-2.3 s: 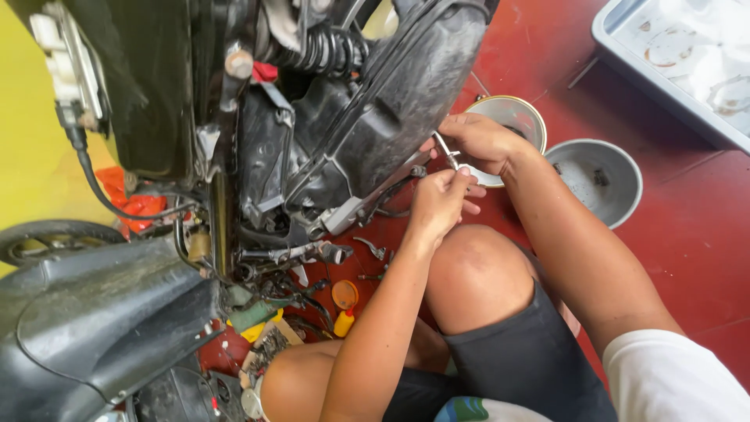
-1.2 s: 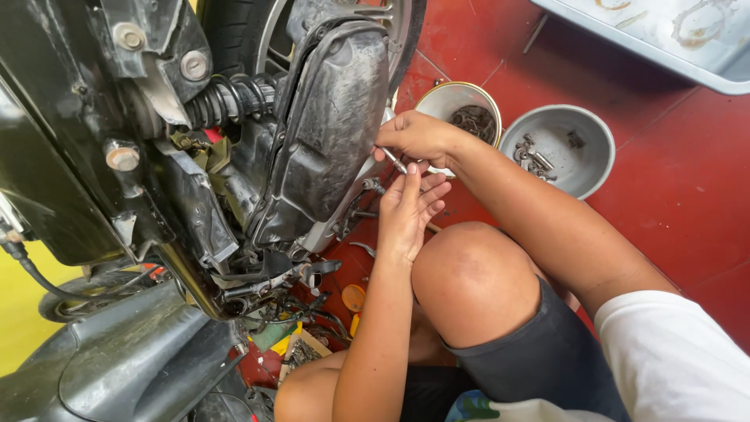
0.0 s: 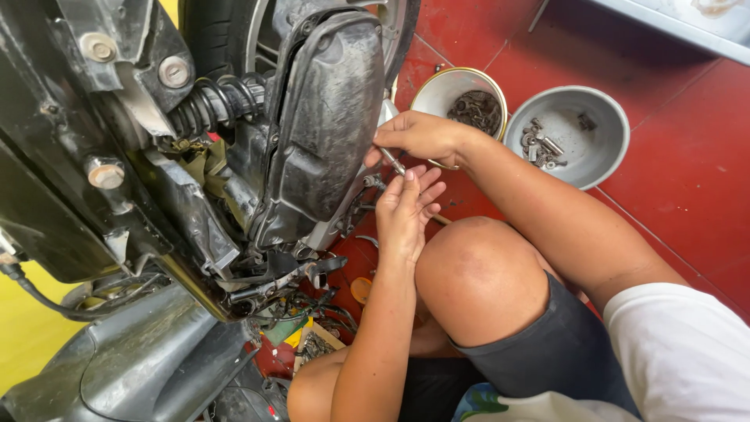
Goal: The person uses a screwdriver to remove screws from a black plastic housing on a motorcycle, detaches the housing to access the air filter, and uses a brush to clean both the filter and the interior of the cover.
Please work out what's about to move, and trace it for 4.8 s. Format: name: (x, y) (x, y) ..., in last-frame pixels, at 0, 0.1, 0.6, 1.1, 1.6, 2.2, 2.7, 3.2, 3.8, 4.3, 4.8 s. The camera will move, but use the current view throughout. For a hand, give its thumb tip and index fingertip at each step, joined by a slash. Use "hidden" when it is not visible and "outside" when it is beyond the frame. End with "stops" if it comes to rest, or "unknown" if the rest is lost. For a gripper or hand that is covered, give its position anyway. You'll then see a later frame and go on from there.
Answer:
right hand: (371, 141)/(370, 157) (370, 142)/(369, 162) (364, 155)/(371, 159) (371, 143)/(373, 156) (371, 147)/(378, 152) (369, 154)/(377, 161) (372, 157)/(381, 165) (374, 158)/(381, 167) (383, 138)/(378, 159) (379, 142)/(387, 152) (387, 138)/(391, 146)

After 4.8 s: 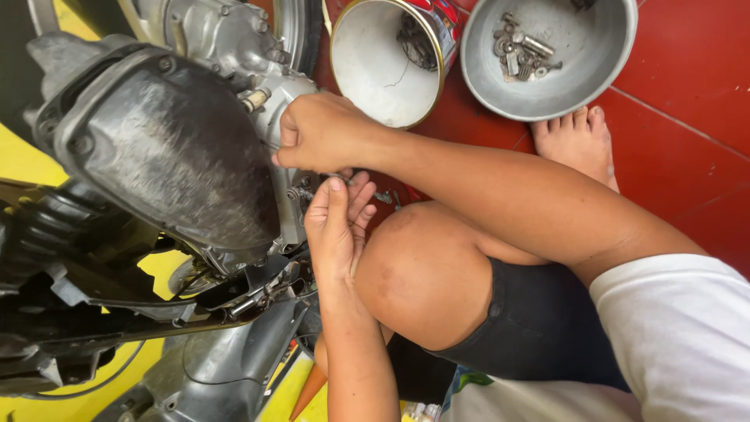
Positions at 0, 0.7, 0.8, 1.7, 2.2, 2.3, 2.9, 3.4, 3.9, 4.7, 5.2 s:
metal screwdriver: (326, 177) (311, 173) (306, 175) (315, 194) (279, 266) (276, 284) (333, 276) (324, 276) (371, 259) (392, 244) (333, 294)
left hand: (336, 180)/(349, 173) (320, 180)/(339, 167) (326, 180)/(337, 170) (333, 220)/(356, 210) (309, 287)/(332, 279) (303, 303)/(329, 292) (346, 304)/(366, 294) (337, 307)/(356, 299) (373, 287)/(391, 283) (385, 273)/(397, 266) (336, 320)/(359, 301)
right hand: (277, 160)/(291, 160) (277, 161)/(290, 157) (273, 162)/(285, 153) (274, 135)/(269, 133) (274, 124)/(277, 134) (259, 126)/(271, 139) (242, 167)/(233, 150) (326, 114)/(327, 103) (535, 39)/(534, 25) (542, 37)/(548, 10) (366, 308)/(371, 228)

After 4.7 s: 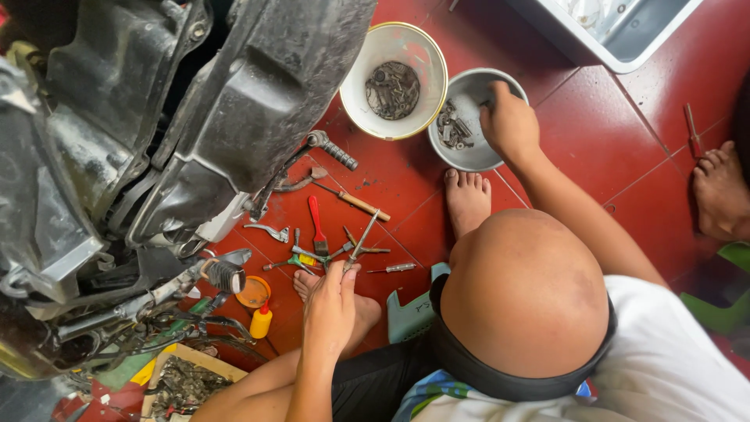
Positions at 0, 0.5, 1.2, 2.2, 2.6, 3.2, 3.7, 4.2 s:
metal screwdriver: (361, 243) (421, 218) outside outside outside outside outside outside
black plastic air filter cover: (258, 105) (258, 105) (283, 26) (281, 16) (288, 19) (288, 14) (292, 7) (296, 12)
left hand: (352, 273)/(356, 271) (420, 249)/(429, 239) (365, 112)/(244, 6) (357, 75)/outside (360, 80)/outside (339, 90)/outside stops
right hand: (489, 114)/(493, 101) (573, 162)/(530, 127) outside outside/(479, 2) outside outside outside outside

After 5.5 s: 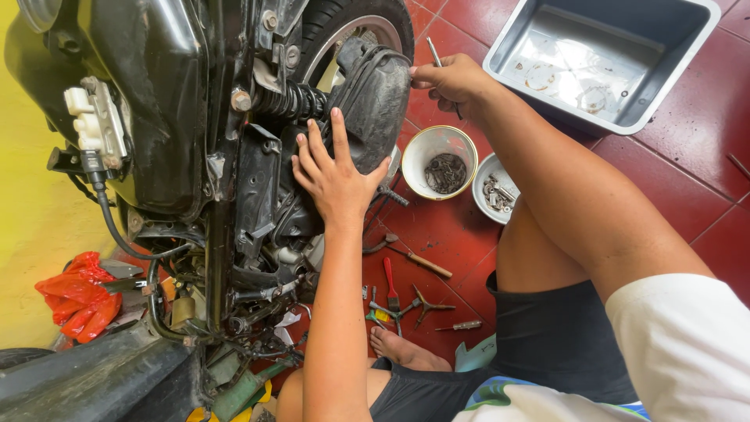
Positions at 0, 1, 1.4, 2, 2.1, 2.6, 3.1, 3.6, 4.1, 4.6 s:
metal screwdriver: (441, 68) (447, 69) (440, 75) (457, 53) (469, 47) (524, 107) (437, 207) (490, 129) (541, 181) (516, 184)
black plastic air filter cover: (369, 123) (381, 137) (388, 137) (391, 131) (407, 131) (457, 206) (425, 268) (431, 275) (404, 267) (409, 284)
left hand: (387, 159)/(334, 114) (399, 168)/(354, 131) (398, 177)/(354, 130) (398, 182)/(353, 141) (410, 186)/(362, 143) (479, 266)/(422, 229) (449, 290)/(411, 266) (441, 304)/(409, 273) (426, 315)/(381, 278) (426, 317)/(396, 302)
right hand: (408, 72)/(417, 78) (424, 79)/(434, 77) (432, 91)/(425, 89) (440, 80)/(444, 75) (456, 77)/(462, 75) (497, 144)/(504, 139) (436, 216)/(432, 203) (475, 152)/(469, 142) (543, 191)/(547, 187) (529, 177)/(532, 181)

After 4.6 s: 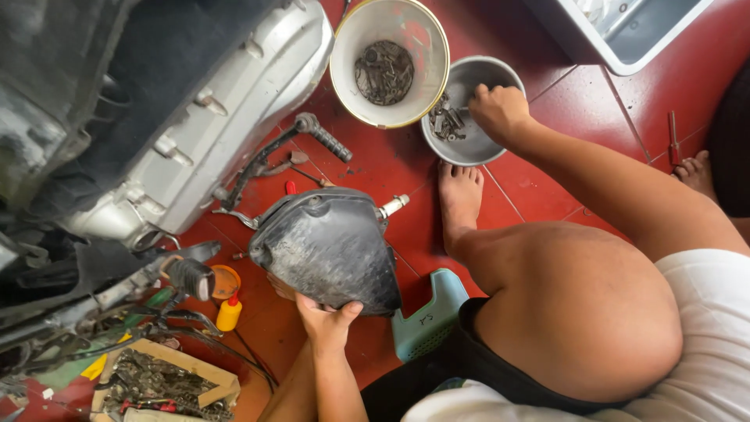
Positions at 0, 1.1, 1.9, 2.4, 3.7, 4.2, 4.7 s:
metal screwdriver: (466, 109) (456, 121) (470, 96) (506, 120) (359, 416) (360, 394) (336, 389)
black plastic air filter cover: (328, 249) (346, 246) (356, 239) (334, 251) (349, 364) (333, 384) (367, 305)
air filter in black frame: hidden hidden hidden hidden (331, 331) (328, 367) (368, 335)
left hand: (353, 301)/(309, 266) (374, 286)/(326, 259) (376, 274)/(332, 249) (344, 290)/(307, 267) (300, 334)/(339, 282) (277, 383)/(314, 306) (306, 315)/(349, 268)
right hand: (485, 105)/(485, 109) (467, 147)/(473, 144) (496, 96)/(491, 105) (507, 133)/(507, 135) outside/(354, 397) outside/(347, 376) (396, 399)/(309, 400)

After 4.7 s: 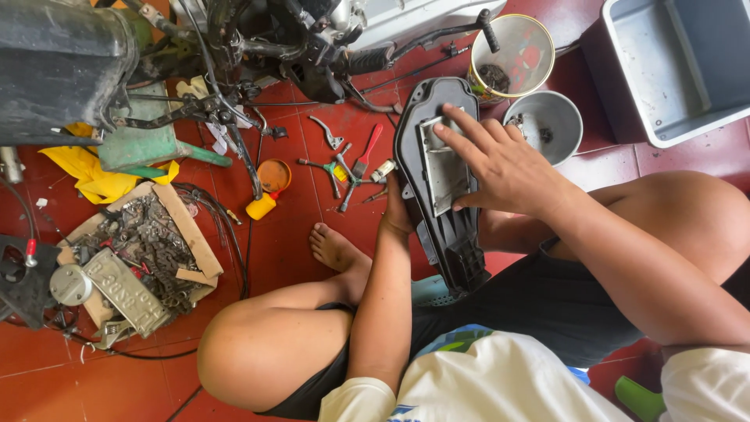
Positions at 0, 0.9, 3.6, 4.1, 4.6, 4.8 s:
metal screwdriver: (443, 149) (452, 131) hidden hidden hidden (497, 238)
black plastic air filter cover: (431, 188) (431, 188) (483, 108) (483, 100) (443, 105) (443, 105)
air filter in black frame: (448, 173) (449, 182) hidden hidden (560, 127) (460, 163)
left hand: (390, 162)/(429, 158) (393, 166)/(433, 165) (461, 123)/(435, 135) (460, 120)/(441, 131) (416, 142)/(429, 155) (377, 151)/(437, 156)
right hand: (462, 207)/(439, 123) (454, 190)/(450, 102) unknown

